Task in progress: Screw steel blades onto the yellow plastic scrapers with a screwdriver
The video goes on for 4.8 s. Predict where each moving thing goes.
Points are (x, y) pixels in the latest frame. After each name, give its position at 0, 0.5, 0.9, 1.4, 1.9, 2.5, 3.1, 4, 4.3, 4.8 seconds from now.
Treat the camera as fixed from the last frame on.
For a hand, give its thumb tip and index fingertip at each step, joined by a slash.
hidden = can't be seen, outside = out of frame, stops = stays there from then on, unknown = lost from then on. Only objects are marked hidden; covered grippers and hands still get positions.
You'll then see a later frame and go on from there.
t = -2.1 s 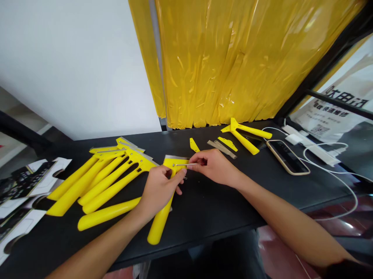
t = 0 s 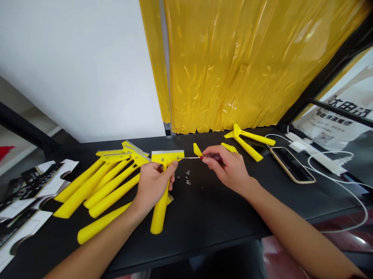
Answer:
red-handled screwdriver: (202, 157) (202, 154) (192, 159) (196, 159) (197, 160) (196, 162) (195, 162) (194, 162) (196, 159) (193, 162)
yellow plastic scraper: (162, 193) (153, 179) (148, 176) (153, 173) (155, 174) (157, 176) (156, 173) (154, 177) stops
left hand: (178, 162)/(173, 181) (166, 160)/(167, 159) (162, 159)/(162, 146) (165, 158)/(168, 151) (168, 158)/(169, 152) (169, 159)/(171, 153) (169, 159)/(168, 152) stops
right hand: (205, 160)/(204, 154) (208, 157)/(208, 152) (198, 164)/(193, 164) (196, 164)/(198, 157) (196, 162)/(199, 160) (198, 160)/(197, 169) (194, 165)/(195, 163) (196, 161)/(196, 172) (197, 162)/(196, 165) (193, 167)/(194, 171)

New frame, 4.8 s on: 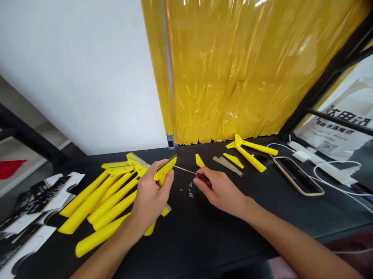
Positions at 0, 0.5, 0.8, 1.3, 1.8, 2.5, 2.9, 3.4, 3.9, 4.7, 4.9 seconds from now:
red-handled screwdriver: (196, 174) (196, 176) (196, 177) (228, 143) (203, 162) (248, 148) (246, 150) (223, 155) (199, 181) (238, 155) (234, 156)
yellow plastic scraper: (159, 191) (160, 191) (160, 191) (138, 195) (129, 189) (129, 191) (129, 192) (130, 194) (129, 201) stops
yellow plastic scraper: (247, 155) (247, 155) (247, 155) (247, 155) (247, 155) (249, 155) (248, 157) (212, 165) (186, 198) (162, 207) (159, 209)
right hand: (196, 179)/(197, 183) (197, 173)/(201, 187) (195, 174)/(202, 187) (227, 145)/(225, 150) (198, 168)/(204, 164) (242, 155)/(247, 152) (244, 156)/(243, 157) (211, 163)/(204, 164) (190, 188)/(187, 198) (227, 162)/(235, 162) (229, 164)/(233, 163)

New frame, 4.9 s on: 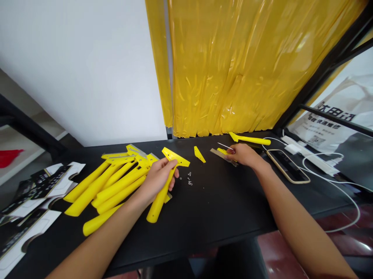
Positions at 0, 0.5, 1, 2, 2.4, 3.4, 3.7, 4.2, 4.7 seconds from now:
red-handled screwdriver: (230, 149) (220, 154) (208, 153) (198, 160) (198, 163) (198, 166) (212, 150) (204, 152) (199, 154)
yellow plastic scraper: (165, 184) (164, 184) (167, 195) (167, 193) (168, 193) (172, 193) (170, 187) (166, 191) (165, 191)
steel blade: (222, 156) (218, 153) (195, 163) (189, 163) (188, 164) (194, 168) (187, 162) (186, 165) (185, 166)
small yellow clamp plate: (199, 154) (199, 154) (199, 154) (199, 154) (199, 154) (199, 154) (199, 154) (199, 155) (192, 162)
left hand: (178, 160)/(175, 169) (180, 161)/(177, 170) (191, 175)/(190, 175) (190, 172)/(188, 176) (190, 174)/(189, 177) (191, 171)/(186, 186) (185, 164)/(180, 178) (183, 163)/(179, 175) (182, 164)/(180, 172)
right hand: (225, 156)/(230, 155) (223, 156)/(225, 158) (199, 163)/(197, 162) (190, 175)/(191, 172) (188, 176)/(189, 168) (187, 179)/(189, 176) (199, 155)/(200, 159) (200, 158)/(201, 154) (194, 164)/(193, 160)

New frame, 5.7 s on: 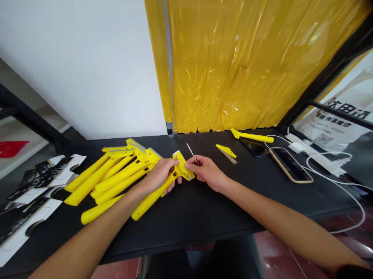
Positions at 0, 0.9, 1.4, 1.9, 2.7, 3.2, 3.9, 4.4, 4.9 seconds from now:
red-handled screwdriver: (195, 160) (198, 159) (196, 155) (191, 166) (193, 162) (197, 162) (192, 170) (190, 172) (187, 175)
yellow plastic scraper: (160, 189) (158, 190) (155, 182) (154, 180) (154, 178) (154, 180) (162, 191) stops
steel blade: (185, 165) (187, 164) (173, 151) (171, 150) (168, 146) (170, 149) (180, 157) stops
small yellow clamp plate: (183, 165) (183, 166) (171, 154) (168, 153) (165, 150) (167, 152) (176, 161) stops
left hand: (179, 162)/(181, 174) (186, 172)/(180, 178) (177, 156)/(171, 166) (175, 155)/(169, 163) (172, 153)/(168, 161) (175, 154)/(169, 162) (185, 164)/(181, 168) (185, 165)/(180, 170) (185, 166)/(181, 172)
right hand: (183, 166)/(188, 166) (186, 166)/(187, 168) (190, 163)/(188, 163) (188, 171)/(184, 170) (193, 169)/(190, 167) (190, 166)/(189, 166) (187, 171)/(181, 169) (188, 171)/(183, 169) (186, 174)/(183, 172)

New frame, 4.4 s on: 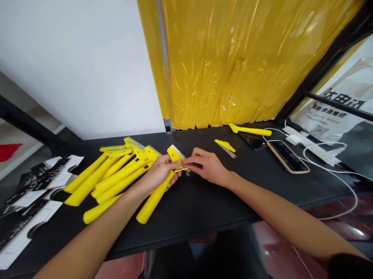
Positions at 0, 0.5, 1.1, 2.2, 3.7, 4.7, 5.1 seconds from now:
red-handled screwdriver: (190, 168) (188, 171) (193, 155) (199, 154) (216, 150) (210, 155) (214, 140)
yellow plastic scraper: (161, 188) (162, 187) (162, 186) (172, 174) (165, 173) stops
steel blade: (180, 153) (181, 154) (181, 153) (191, 150) (180, 146) stops
small yellow clamp plate: (177, 157) (178, 158) (178, 157) (187, 155) (178, 151) stops
small steel screw: hidden hidden hidden hidden (197, 171) (197, 172) (192, 156)
left hand: (185, 161)/(181, 167) (185, 163)/(181, 168) (185, 161)/(181, 169) (181, 166)/(186, 155) (179, 152)/(171, 154) (178, 152)/(170, 155) (180, 154)/(173, 154)
right hand: (188, 167)/(183, 166) (186, 170)/(184, 168) (183, 166)/(187, 159) (188, 159)/(194, 163) (216, 148)/(219, 146) (210, 152)/(211, 151) (216, 136)/(216, 135)

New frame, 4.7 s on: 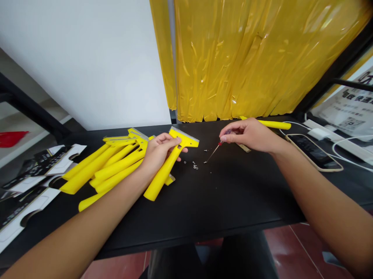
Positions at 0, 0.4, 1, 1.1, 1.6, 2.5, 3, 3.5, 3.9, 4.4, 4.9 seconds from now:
red-handled screwdriver: (220, 144) (226, 125) (219, 128) (219, 128) (218, 129) (217, 130) (217, 131) (217, 131) (215, 134) (212, 135) (211, 136)
yellow plastic scraper: (169, 164) (169, 164) (174, 170) (174, 170) (174, 170) (173, 170) (174, 170) (174, 169) (172, 170) (171, 169) (168, 167)
steel blade: (185, 135) (188, 136) (201, 144) (201, 145) (202, 144) (201, 145) (201, 145) (201, 143) (196, 138) (189, 133) (184, 129)
small yellow clamp plate: (184, 139) (186, 140) (198, 149) (198, 149) (198, 149) (198, 149) (198, 150) (197, 148) (193, 143) (187, 139) (182, 135)
small steel screw: (205, 162) (200, 143) (191, 142) (191, 142) (190, 143) (190, 144) (191, 145) (190, 144) (187, 140) (184, 137) hidden
left hand: (184, 139)/(175, 143) (186, 141)/(178, 142) (194, 148)/(189, 150) (194, 148)/(188, 150) (195, 148)/(188, 149) (193, 148)/(187, 150) (196, 149)/(187, 150) (195, 147)/(186, 149) (193, 145)/(184, 147) (190, 142)/(179, 143) (184, 141)/(176, 142)
right hand: (221, 140)/(222, 140) (230, 120)/(228, 121) (224, 125)/(222, 123) (224, 125)/(222, 123) (223, 128)/(221, 125) (223, 129)/(221, 126) (221, 130)/(220, 127) (221, 131)/(220, 128) (218, 135)/(222, 132) (216, 137)/(222, 138) (214, 135)/(217, 138)

